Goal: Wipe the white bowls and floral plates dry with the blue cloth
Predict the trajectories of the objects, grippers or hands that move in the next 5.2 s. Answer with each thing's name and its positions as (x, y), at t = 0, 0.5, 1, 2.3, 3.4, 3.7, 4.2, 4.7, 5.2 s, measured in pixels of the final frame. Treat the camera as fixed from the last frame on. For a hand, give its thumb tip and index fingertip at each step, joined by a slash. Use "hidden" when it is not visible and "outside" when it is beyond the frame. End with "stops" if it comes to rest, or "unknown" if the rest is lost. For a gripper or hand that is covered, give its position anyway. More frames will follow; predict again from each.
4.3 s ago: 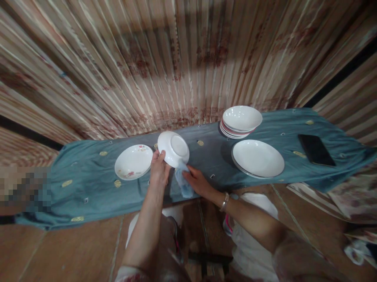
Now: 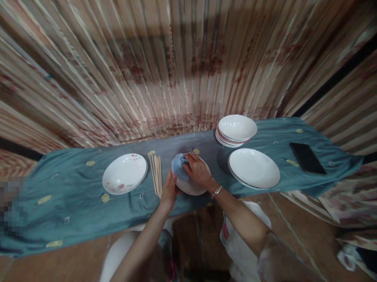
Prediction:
blue cloth: (180, 165) (174, 175) (194, 194) (179, 169) (199, 176) (198, 167) (186, 160) (179, 160) (175, 163)
right hand: (184, 164)/(183, 156) (177, 179)/(170, 177) (194, 190)/(190, 190) (182, 171)/(175, 168) (203, 174)/(201, 174) (201, 166)/(198, 166) (191, 162)/(188, 158) (182, 165)/(179, 155) (175, 174)/(169, 165)

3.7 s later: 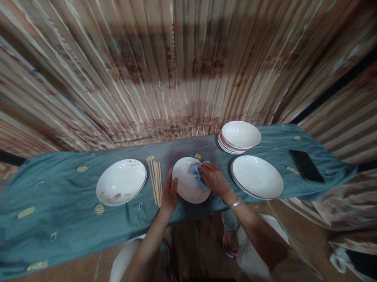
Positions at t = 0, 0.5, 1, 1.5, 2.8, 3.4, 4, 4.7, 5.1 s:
plain white shallow bowl: (192, 180) (192, 180) (192, 181) (192, 179) (190, 180) (191, 180) (190, 180) (187, 172) (185, 167)
blue cloth: (200, 174) (188, 167) (181, 167) (177, 171) (200, 188) (197, 171) (181, 180) (208, 186) (209, 195)
right hand: (203, 173)/(200, 173) (193, 169)/(190, 164) (184, 172)/(180, 161) (178, 183)/(170, 173) (206, 189)/(201, 190) (201, 175)/(193, 171) (187, 190)/(176, 184) (210, 181)/(205, 183) (208, 175)/(214, 190)

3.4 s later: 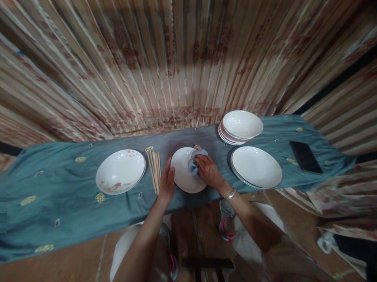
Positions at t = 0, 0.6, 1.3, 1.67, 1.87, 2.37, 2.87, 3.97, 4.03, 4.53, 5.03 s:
plain white shallow bowl: (190, 170) (189, 170) (186, 162) (184, 157) (195, 158) (230, 158) (263, 170) (258, 166) stops
blue cloth: (196, 161) (180, 170) (207, 176) (208, 184) (215, 188) (262, 189) (309, 202) (305, 212) (305, 213) (182, 191) (154, 178)
right hand: (200, 166)/(192, 162) (186, 180)/(175, 174) (209, 171)/(204, 173) (207, 165)/(213, 179) (212, 167)/(221, 180) (254, 165)/(257, 179) (290, 179)/(296, 191) unknown

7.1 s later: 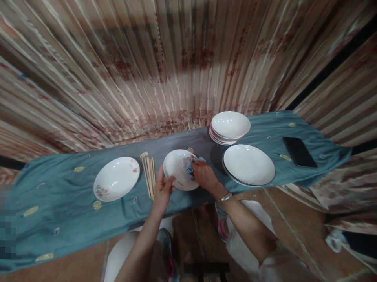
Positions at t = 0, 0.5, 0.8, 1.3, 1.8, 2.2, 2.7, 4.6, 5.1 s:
blue cloth: (192, 166) (183, 159) (180, 158) (173, 170) (185, 183) (192, 178) (191, 161) (194, 160) (192, 185)
left hand: (174, 176)/(163, 165) (178, 176)/(169, 164) (178, 176)/(168, 164) (177, 177)/(164, 164) (175, 173)/(165, 164) (172, 171)/(166, 163) (173, 171)/(166, 164) (175, 172)/(171, 162) (174, 171)/(170, 161)
right hand: (195, 168)/(191, 169) (186, 162)/(183, 155) (177, 167)/(175, 156) (173, 177)/(167, 179) (187, 187)/(182, 188) (197, 180)/(193, 179) (193, 166)/(187, 163) (197, 165)/(191, 162) (194, 185)/(189, 183)

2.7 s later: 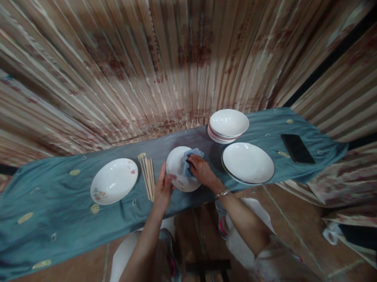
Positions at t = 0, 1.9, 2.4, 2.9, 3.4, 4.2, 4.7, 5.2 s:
blue cloth: (190, 161) (193, 160) (192, 185) (180, 173) (184, 168) (179, 175) (174, 162) (178, 154)
left hand: (172, 172)/(165, 164) (174, 173)/(170, 162) (173, 172)/(169, 161) (173, 171)/(168, 161) (173, 172)/(169, 161) (172, 172)/(169, 159) (174, 173)/(173, 163) (177, 176)/(173, 163)
right hand: (193, 166)/(186, 163) (197, 165)/(190, 162) (193, 185)/(189, 183) (182, 182)/(175, 178) (187, 170)/(181, 162) (180, 183)/(172, 177) (174, 177)/(166, 162) (177, 161)/(170, 154)

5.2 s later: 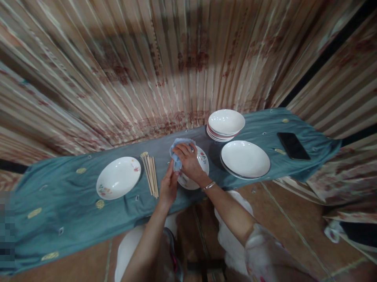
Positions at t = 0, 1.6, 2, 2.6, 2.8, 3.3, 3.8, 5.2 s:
blue cloth: (178, 151) (185, 165) (190, 157) (184, 162) (183, 175) (187, 161) (182, 153) (183, 169)
white floral plate: (191, 167) (172, 158) (178, 162) (171, 157) (166, 155) (173, 159) (182, 163) (177, 162)
left hand: (178, 171)/(174, 160) (161, 167)/(151, 160) (162, 169)/(166, 170) (164, 167)/(166, 167) (161, 167)/(162, 165) (171, 168)/(170, 167) (177, 170)/(165, 160) (171, 168)/(159, 158)
right hand: (177, 158)/(171, 151) (185, 163)/(186, 165) (192, 155)/(190, 155) (185, 161)/(185, 163) (183, 170)/(183, 172) (184, 163)/(188, 149) (179, 158)/(177, 147) (184, 181)/(181, 180)

